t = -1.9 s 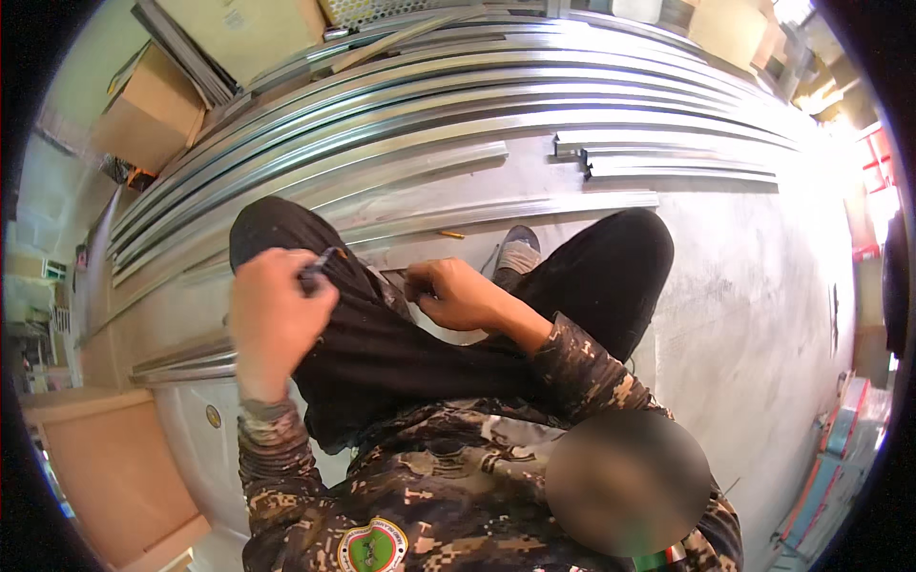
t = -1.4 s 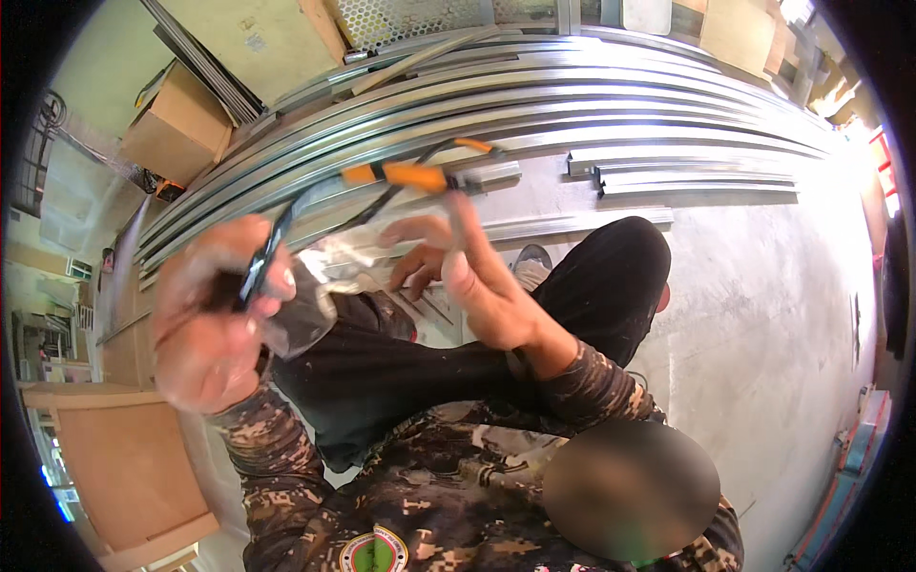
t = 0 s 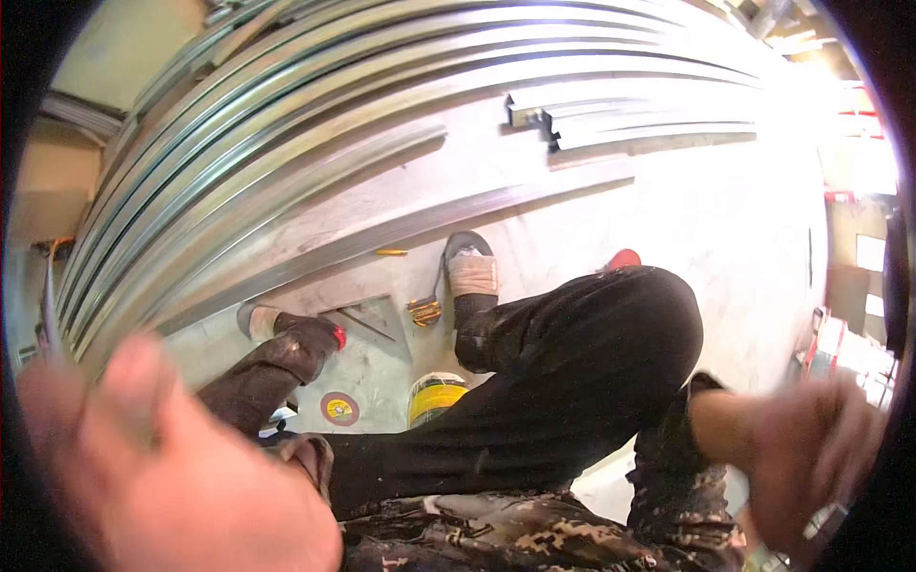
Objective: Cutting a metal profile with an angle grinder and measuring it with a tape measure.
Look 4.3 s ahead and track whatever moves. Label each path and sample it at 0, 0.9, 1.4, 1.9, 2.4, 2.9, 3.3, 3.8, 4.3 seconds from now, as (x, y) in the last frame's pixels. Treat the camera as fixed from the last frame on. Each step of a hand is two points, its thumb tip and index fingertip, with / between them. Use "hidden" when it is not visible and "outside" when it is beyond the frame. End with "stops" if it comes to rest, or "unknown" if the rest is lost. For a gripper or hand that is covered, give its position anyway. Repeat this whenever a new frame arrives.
yellow angle grinder: (624, 260) (606, 287) (551, 229) (556, 225) (585, 230) (585, 239) (584, 241) (583, 240) (579, 230)
long metal profile: (375, 237) (435, 221) (446, 197) (446, 197) (446, 197) (450, 205) stops
left hand: (166, 347)/(176, 268) (378, 255)/(378, 224) (566, 292)/(549, 271) (575, 294)/(570, 288) (396, 245)/(380, 209) (380, 252)/(368, 219) unknown
right hand: (857, 429)/(864, 420) (590, 302)/(594, 300) (567, 214)/(546, 215) (573, 211)/(563, 208) (572, 231)/(586, 200) (571, 241)/(588, 214) (571, 244)/(585, 214) (569, 240)/(585, 215) (566, 233)/(585, 206)

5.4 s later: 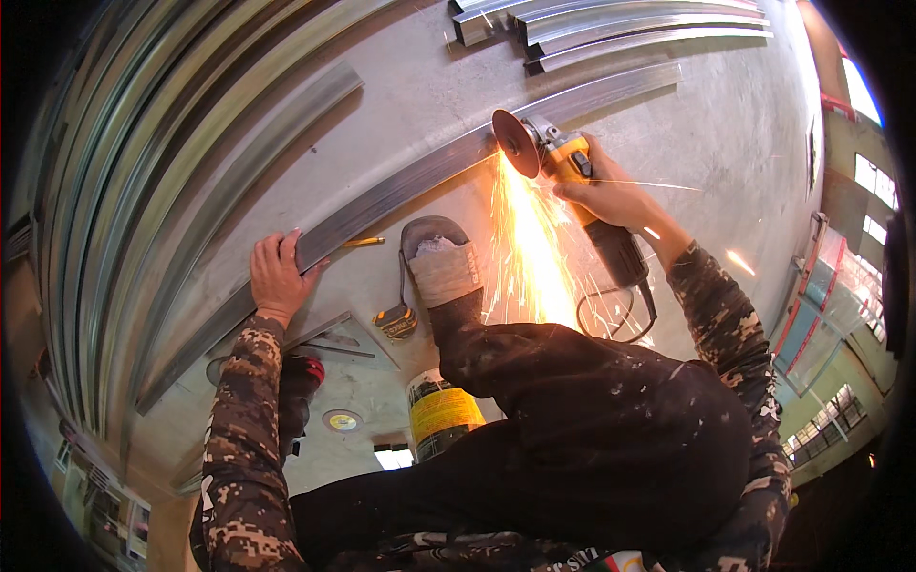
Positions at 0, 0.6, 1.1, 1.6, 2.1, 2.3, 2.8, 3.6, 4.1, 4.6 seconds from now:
yellow angle grinder: (580, 186) (577, 185) (577, 182) (580, 178) (576, 174) (576, 180) (576, 178) (579, 159) (590, 205) (588, 215)
left hand: (322, 260)/(295, 230) (322, 260)/(296, 229) (323, 259)/(297, 229) (322, 258)/(296, 228) (322, 259)/(295, 230) (322, 259)/(295, 230) (321, 260)/(295, 229) (316, 263)/(297, 235) (316, 270)/(308, 251) (315, 268)/(307, 249)
right hand: (560, 194)/(581, 140) (558, 189)/(579, 133) (557, 187)/(578, 130) (558, 181)/(580, 126) (552, 176)/(572, 127) (555, 182)/(576, 130) (554, 179)/(578, 126) (559, 163)/(575, 114) (574, 211)/(590, 154) (570, 222)/(590, 164)

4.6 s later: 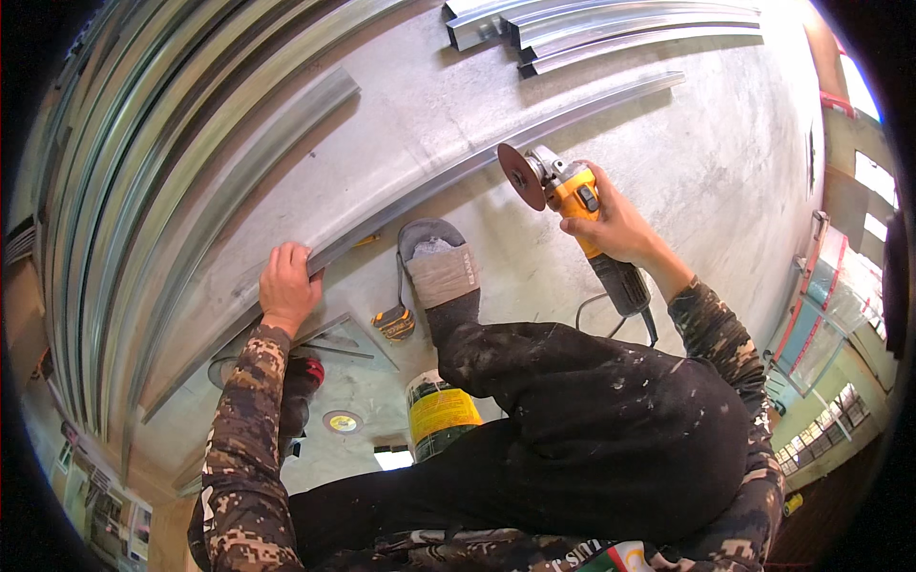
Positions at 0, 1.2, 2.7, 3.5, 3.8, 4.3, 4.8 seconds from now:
yellow angle grinder: (584, 216) (576, 201) (577, 194) (576, 206) (575, 212) (563, 211) (560, 196)
left hand: (315, 271)/(307, 252) (316, 270)/(308, 252) (317, 271)/(310, 252) (317, 269)/(306, 228) (340, 261)/(310, 225) stops
right hand: (566, 224)/(586, 165) (560, 210)/(582, 154) (561, 205)/(579, 150) (560, 215)/(577, 160) (556, 220)/(576, 163) (547, 220)/(567, 164) (542, 210)/(567, 153)

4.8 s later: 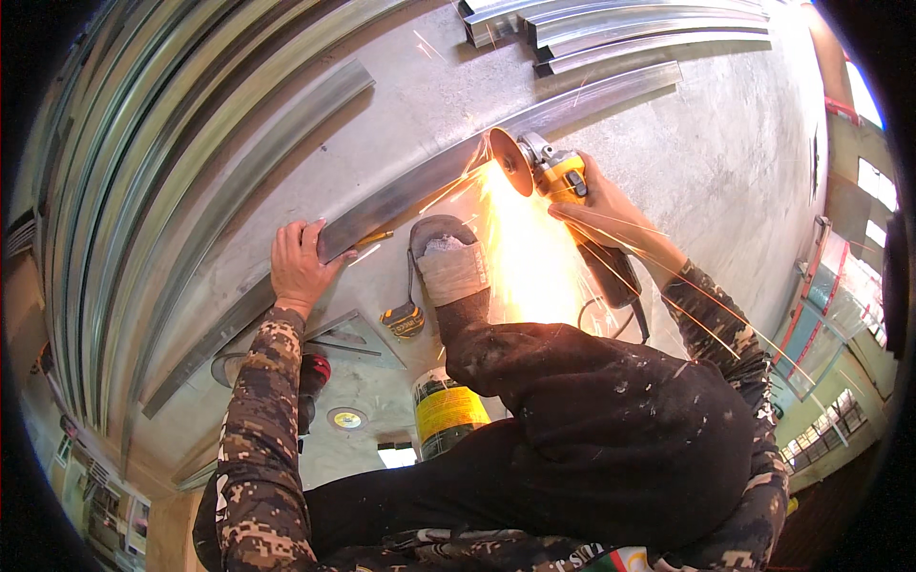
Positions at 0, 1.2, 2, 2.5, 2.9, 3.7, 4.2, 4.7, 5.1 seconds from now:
yellow angle grinder: (571, 196) (570, 189) (565, 184) (568, 182) (569, 183) (565, 180) (563, 170) (578, 178) (569, 188)
long metal profile: (392, 197) (385, 205) (382, 208) (383, 207) (382, 209) (379, 210) (375, 213) (384, 193) (383, 181)
left hand: (355, 253)/(319, 221) (353, 252)/(322, 221) (351, 252)/(318, 222) (354, 251)/(322, 221) (355, 251)/(322, 220) (353, 253)/(321, 222) (344, 253)/(320, 224) (328, 253)/(316, 237) (335, 240)/(316, 226)
right hand: (554, 210)/(579, 154) (554, 203)/(573, 147) (548, 199)/(569, 143) (549, 193)/(566, 140) (553, 195)/(570, 141) (547, 191)/(567, 137) (547, 179)/(557, 131) (565, 192)/(577, 135) (553, 202)/(568, 139)

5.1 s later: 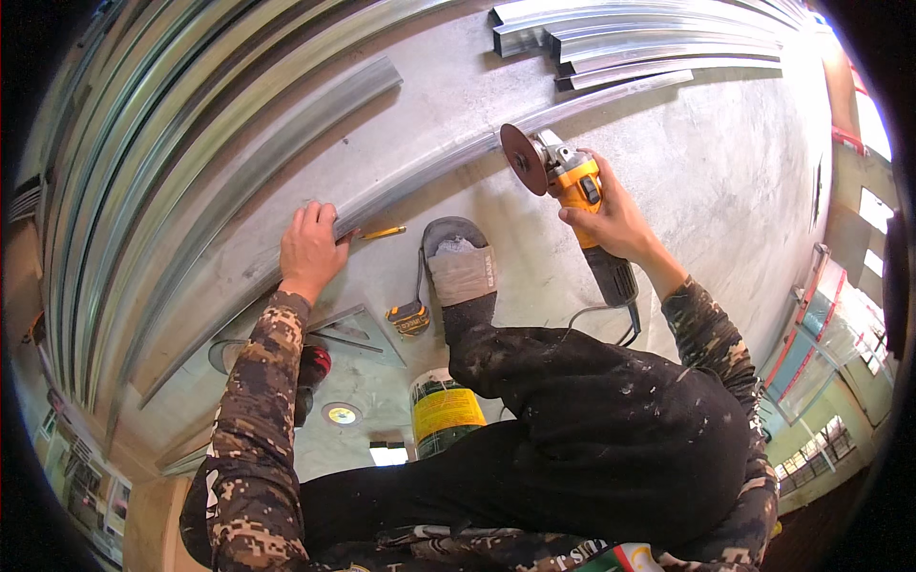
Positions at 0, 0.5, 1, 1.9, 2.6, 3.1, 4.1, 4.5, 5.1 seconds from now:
yellow angle grinder: (581, 200) (577, 197) (577, 196) (576, 191) (574, 192) (573, 199) (590, 265) (585, 279) (612, 265)
long metal profile: (401, 180) (398, 183) (394, 183) (392, 185) (389, 185) (390, 187) (275, 243) (263, 260) (263, 260)
short metal profile piece: hidden hidden hidden hidden hidden hidden (574, 94) (597, 97) (546, 175)
left hand: (348, 233)/(331, 218) (350, 232)/(332, 218) (352, 230)/(332, 218) (351, 233)/(335, 218) (351, 234)/(334, 217) (350, 233)/(335, 215) (338, 222)/(312, 194) (526, 152)/(501, 121) (433, 252)/(436, 239)
right hand: (566, 213)/(583, 154) (560, 209)/(580, 149) (560, 211)/(578, 152) (563, 205)/(576, 149) (558, 204)/(575, 147) (558, 212)/(578, 155) (582, 287)/(571, 285) (560, 301)/(571, 305) (544, 182)/(526, 180)

